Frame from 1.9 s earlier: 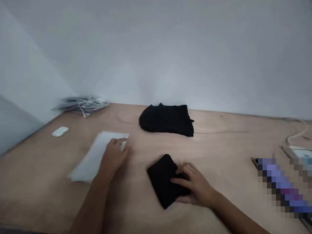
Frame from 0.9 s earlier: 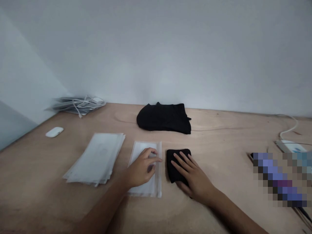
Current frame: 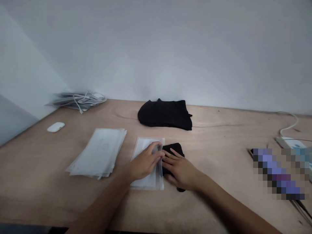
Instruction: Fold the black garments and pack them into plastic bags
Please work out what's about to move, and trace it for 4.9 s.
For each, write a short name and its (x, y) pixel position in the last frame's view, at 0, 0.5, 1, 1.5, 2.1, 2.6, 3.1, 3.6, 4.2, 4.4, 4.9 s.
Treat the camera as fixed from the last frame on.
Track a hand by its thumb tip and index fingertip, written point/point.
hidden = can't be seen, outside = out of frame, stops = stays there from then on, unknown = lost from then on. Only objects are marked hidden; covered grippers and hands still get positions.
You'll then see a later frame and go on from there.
black fabric garment: (173, 164) (171, 162) (167, 165) (168, 168) (163, 171) hidden hidden hidden hidden hidden hidden
translucent plastic zip bag: (148, 164) (151, 174) (148, 170) (149, 168) (149, 167) (148, 169) (148, 174) (162, 178) (166, 172) (186, 169) (210, 166)
left hand: (160, 157)/(165, 159) (162, 158)/(168, 160) (162, 159)/(168, 161) (163, 160)/(168, 163) (161, 162)/(168, 164) (163, 203)/(168, 182) (156, 195)/(163, 197) (169, 208)/(171, 220) (175, 181)/(177, 159) (163, 165)/(163, 149) (161, 164)/(161, 150)
right hand: (166, 176)/(156, 164) (170, 176)/(159, 165) (168, 177)/(157, 172) (176, 180)/(166, 164) (171, 187)/(166, 189) (167, 195)/(164, 178) (167, 199)/(169, 202) (180, 152)/(181, 156) (178, 158)/(180, 163) (198, 156)/(200, 162) (185, 161)/(189, 145)

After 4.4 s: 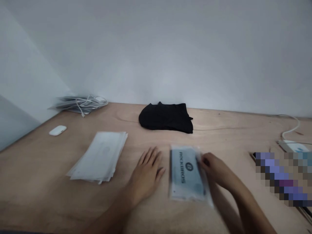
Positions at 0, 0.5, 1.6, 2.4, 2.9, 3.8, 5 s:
translucent plastic zip bag: (188, 174) (213, 170) (229, 169) stops
black fabric garment: (166, 117) (166, 117) (166, 117) (166, 168) (170, 173) (165, 164) (162, 166)
left hand: (164, 169)/(164, 153) (162, 168)/(162, 154) (149, 125)/(150, 126) (135, 195)/(146, 194) (136, 167)/(141, 165) (144, 164)/(147, 151) (138, 164)/(142, 163)
right hand: (200, 160)/(202, 166) (187, 165)/(191, 149) (191, 129)/(188, 126) (210, 199)/(200, 192) (210, 172)/(203, 169) (186, 167)/(186, 153) (170, 157)/(168, 143)

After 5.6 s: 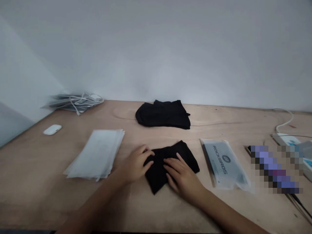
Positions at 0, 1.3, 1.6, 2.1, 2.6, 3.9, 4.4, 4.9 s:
black fabric garment: (170, 166) (164, 160) (163, 161) (165, 164) (171, 156) (176, 152) stops
translucent plastic zip bag: (97, 153) (97, 153) (97, 153) (98, 152) hidden (146, 156) stops
left hand: (151, 161)/(155, 156) (156, 148)/(159, 147) (151, 144)/(155, 143) (117, 139)/(117, 137) unknown
right hand: (169, 175)/(160, 168) (173, 159)/(168, 150) (166, 173)/(165, 158) (169, 168)/(167, 160) (175, 156)/(173, 154) (176, 168)/(166, 150) (178, 164)/(166, 149) (174, 167)/(166, 151)

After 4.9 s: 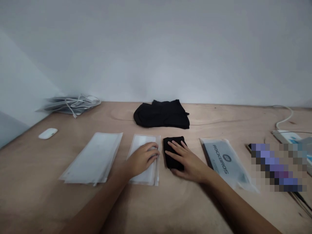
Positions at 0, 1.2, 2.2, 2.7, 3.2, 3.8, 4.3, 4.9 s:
black fabric garment: (175, 153) (170, 163) (167, 166) (166, 169) hidden hidden hidden hidden
translucent plastic zip bag: (144, 159) (148, 173) (147, 174) (147, 175) (148, 178) (148, 180) (158, 188) (184, 174)
left hand: (156, 156)/(160, 157) (163, 161)/(167, 163) (163, 162)/(168, 164) (162, 164)/(167, 166) (166, 207)/(173, 177) (158, 199)/(166, 185) (174, 210)/(174, 182) (156, 172)/(153, 152)
right hand: (174, 168)/(165, 152) (171, 177)/(158, 164) (176, 173)/(166, 161) (171, 175)/(162, 172) (175, 184)/(164, 181) (171, 200)/(170, 202) (177, 156)/(174, 155) (196, 154)/(195, 154)

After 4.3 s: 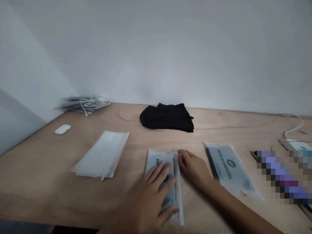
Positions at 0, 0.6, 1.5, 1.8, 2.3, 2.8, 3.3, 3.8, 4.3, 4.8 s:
translucent plastic zip bag: (163, 184) (188, 172) (229, 169) (232, 166) stops
black fabric garment: (167, 118) (167, 118) (167, 118) (167, 118) (166, 117) (167, 142) (166, 164) (162, 162) (165, 163) (165, 162)
left hand: (176, 209)/(177, 182) (160, 171)/(158, 152) (154, 171)/(155, 156) (151, 149)/(153, 145) (152, 125)/(153, 126) (144, 158)/(146, 162) (142, 151)/(147, 153) (156, 171)/(159, 155) (140, 164)/(136, 159) (136, 165)/(140, 159)
right hand: (181, 157)/(178, 157) (199, 156)/(199, 157) (210, 157)/(212, 146) (201, 141)/(200, 134) (190, 126)/(187, 127) (209, 167)/(201, 168) (203, 154)/(199, 156) (180, 166)/(177, 153) (163, 168)/(160, 154) (160, 168)/(158, 155)

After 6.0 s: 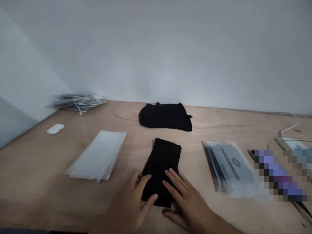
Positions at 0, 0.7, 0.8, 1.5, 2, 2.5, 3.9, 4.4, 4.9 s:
black fabric garment: (162, 172) (162, 179) (162, 174) (159, 169) (160, 170) (180, 167) (172, 166) (174, 170) (169, 172)
translucent plastic zip bag: (98, 155) (98, 155) (98, 155) (98, 155) (98, 154) (141, 167) (150, 173) (156, 188) (148, 184)
left hand: (151, 194)/(153, 176) (155, 185)/(163, 180) (157, 171)/(161, 167) (156, 171)/(160, 155) (116, 152)/(114, 147) (152, 164)/(157, 161) (161, 169)/(166, 170) (165, 171)/(168, 173) (162, 172)/(165, 174)
right hand: (169, 212)/(162, 184) (180, 197)/(171, 187) (178, 180)/(171, 173) (167, 177)/(162, 161) (156, 199)/(150, 169) (180, 183)/(170, 165) (171, 185)/(159, 164) (173, 188)/(160, 169) (175, 193)/(163, 168)

